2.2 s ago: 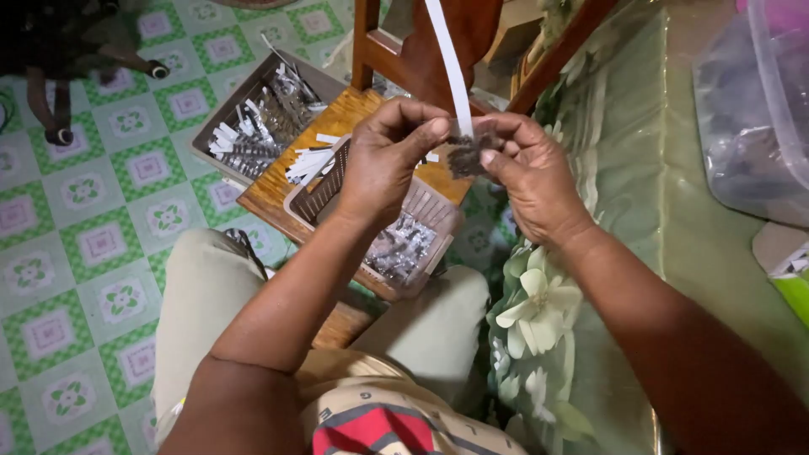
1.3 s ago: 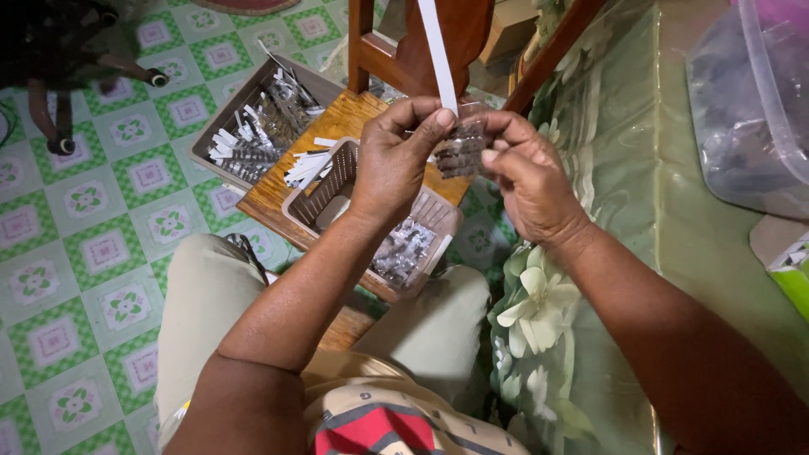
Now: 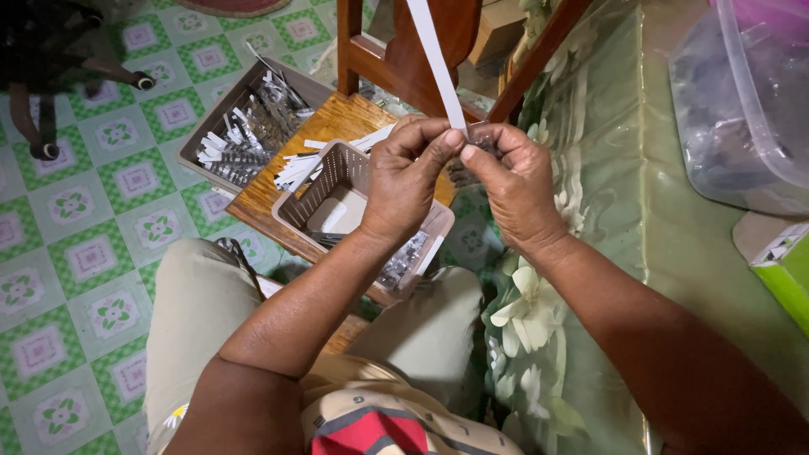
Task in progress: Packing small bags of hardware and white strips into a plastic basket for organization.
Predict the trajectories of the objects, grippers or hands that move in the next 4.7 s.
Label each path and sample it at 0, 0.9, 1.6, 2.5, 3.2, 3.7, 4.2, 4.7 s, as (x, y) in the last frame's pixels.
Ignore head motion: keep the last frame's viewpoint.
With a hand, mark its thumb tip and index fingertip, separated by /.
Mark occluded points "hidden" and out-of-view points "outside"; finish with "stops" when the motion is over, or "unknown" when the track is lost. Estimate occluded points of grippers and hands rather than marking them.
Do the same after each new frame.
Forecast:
white paper strip with small clear packets: (456, 116) (452, 120) (450, 114) (451, 120) (455, 126) (456, 126) (455, 133) (436, 150)
small stapler: (327, 239) (327, 239) (327, 239) (327, 239) hidden hidden (366, 180) (375, 150)
left hand: (458, 135)/(459, 125) (453, 134)/(454, 126) (451, 130)/(452, 123) (452, 130)/(454, 123) (363, 237)/(362, 225) (343, 244)/(345, 232) (364, 198)/(368, 180) (375, 180)/(378, 132)
right hand: (460, 146)/(464, 135) (462, 145)/(463, 134) (455, 148)/(459, 135) (457, 149)/(460, 137) (459, 145)/(461, 132) (458, 147)/(460, 132) (460, 152)/(462, 139) (449, 165)/(448, 153)

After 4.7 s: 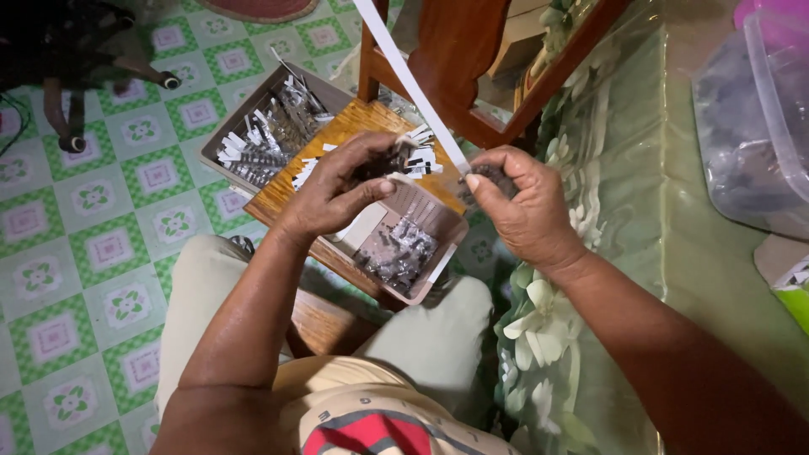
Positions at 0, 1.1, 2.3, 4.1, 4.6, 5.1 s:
white paper strip with small clear packets: (458, 157) (438, 171) (427, 175) (487, 147) (484, 173) (488, 173)
small stapler: (398, 154) (427, 178) (429, 184) hidden (344, 236) (344, 236)
left hand: (397, 184)/(402, 137) (435, 198)/(429, 160) (445, 200)/(428, 177) (357, 230)/(358, 217) (397, 226)/(414, 224) (407, 237)/(410, 234)
right hand: (470, 172)/(470, 161) (458, 185)/(454, 177) (445, 202)/(451, 168) (477, 166)/(489, 146) (476, 156)/(495, 130) (480, 155)/(503, 132)

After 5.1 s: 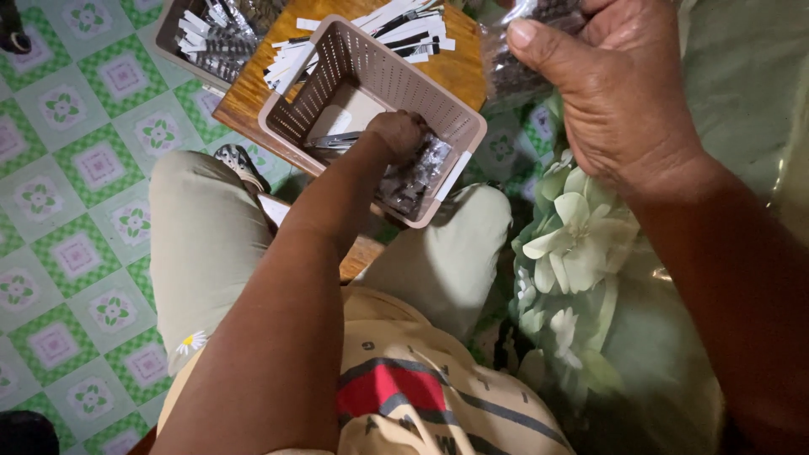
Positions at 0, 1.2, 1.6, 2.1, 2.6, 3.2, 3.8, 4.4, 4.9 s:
white paper strip with small clear packets: (516, 61) outside outside outside (440, 39) (433, 34) (406, 72) (460, 56) (425, 55)
small clear packet of dark pieces: hidden (420, 95) (432, 77) (437, 103) (401, 158) (397, 132) (410, 182) (414, 138) (428, 125)
left hand: (413, 143)/(416, 138) (409, 78)/(407, 79) (403, 64)/(408, 52) (406, 98)/(407, 83) (362, 154)/(358, 160) (336, 162)/(353, 88) (394, 205)/(380, 75) (374, 138)/(369, 136) (368, 93)/(379, 58)
right hand: (504, 29)/outside (516, 29)/outside (496, 40)/outside (474, 79)/(457, 40) (464, 108)/(432, 86) (437, 129)/(416, 76) (428, 163)/(427, 135) (465, 132)/(442, 102) (424, 157)/(447, 29)

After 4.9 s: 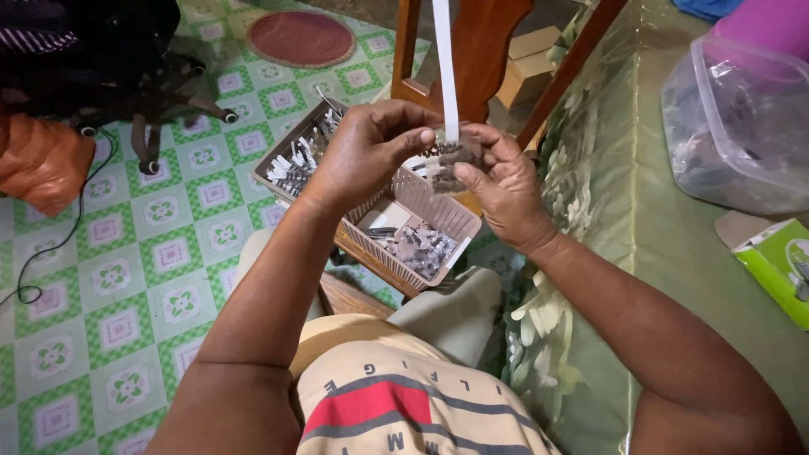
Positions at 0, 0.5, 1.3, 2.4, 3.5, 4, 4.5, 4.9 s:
white paper strip with small clear packets: (453, 129) (452, 130) (461, 128) (503, 118) (529, 110) (533, 95) (499, 127) (485, 129)
small stapler: (379, 233) (379, 233) (379, 233) (379, 233) hidden (402, 174) (443, 107) (456, 110)
left hand: (435, 134)/(438, 128) (447, 136)/(445, 133) (457, 138)/(453, 137) (446, 119)/(447, 125) (389, 222)/(381, 227) (404, 184)/(402, 178) (443, 130)/(452, 109) (460, 133)/(460, 104)
right hand: (450, 169)/(459, 125) (451, 165)/(458, 132) (458, 153)/(464, 140) (497, 136)/(502, 130) (522, 121)/(529, 121) (522, 105)/(530, 104) (502, 141)/(507, 137) (494, 140)/(499, 138)

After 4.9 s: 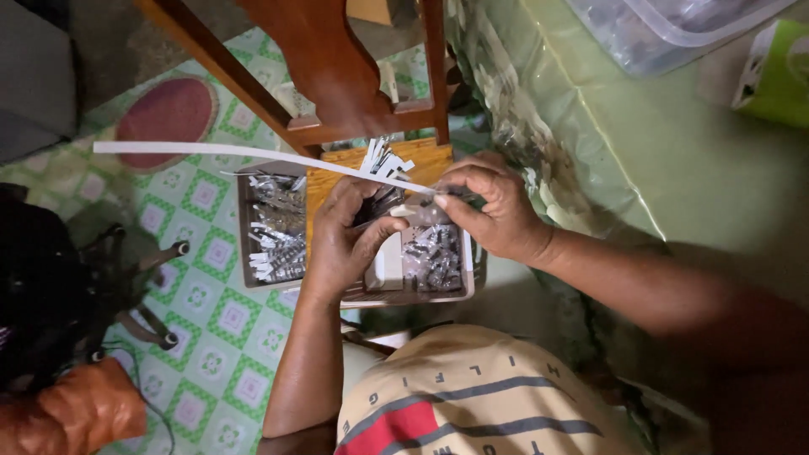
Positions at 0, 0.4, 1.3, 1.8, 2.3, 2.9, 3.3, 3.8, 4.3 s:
white paper strip with small clear packets: (423, 190) (418, 197) (407, 198) (412, 204) (415, 177) (430, 145) (430, 141) (437, 131) (433, 142)
small stapler: (384, 206) (443, 185) (451, 174) (461, 187) (445, 178) (422, 207) (434, 215) (445, 212) (399, 240)
left hand: (407, 223)/(382, 191) (426, 214)/(407, 182) (420, 212)/(403, 192) (430, 220)/(410, 207) (411, 203)/(397, 195) (388, 226)/(379, 219) (385, 236)/(375, 235) (389, 235)/(380, 233) (393, 262)/(379, 242)
right hand: (440, 195)/(443, 186) (440, 200)/(439, 195) (432, 210)/(431, 179) (432, 212)/(429, 183) (438, 202)/(426, 157) (467, 186)/(438, 120) (462, 178)/(438, 124) (461, 164)/(445, 115) (460, 174)/(439, 126)

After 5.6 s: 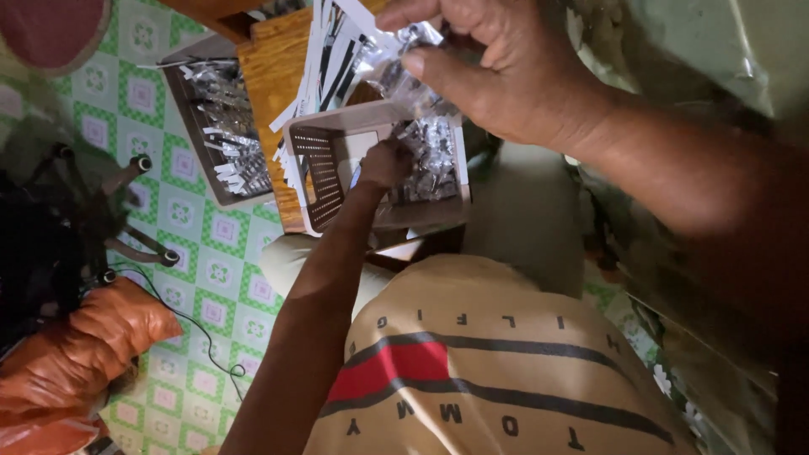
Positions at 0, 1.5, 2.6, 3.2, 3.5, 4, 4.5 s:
white paper strip with small clear packets: (368, 25) (376, 59) (367, 93) (371, 112) (373, 99) (368, 117) (362, 124)
left hand: (407, 162)/(405, 153) (380, 145)/(371, 138) (376, 161)/(364, 146) (365, 148)/(372, 141) (351, 166)/(346, 144) (377, 155)/(373, 162) (376, 161)/(368, 170)
right hand: (413, 57)/(388, 30) (411, 76)/(387, 79) (398, 133)/(383, 116) (394, 131)/(386, 128) (387, 116)/(392, 116) (390, 143)/(386, 133) (396, 137)/(401, 137)

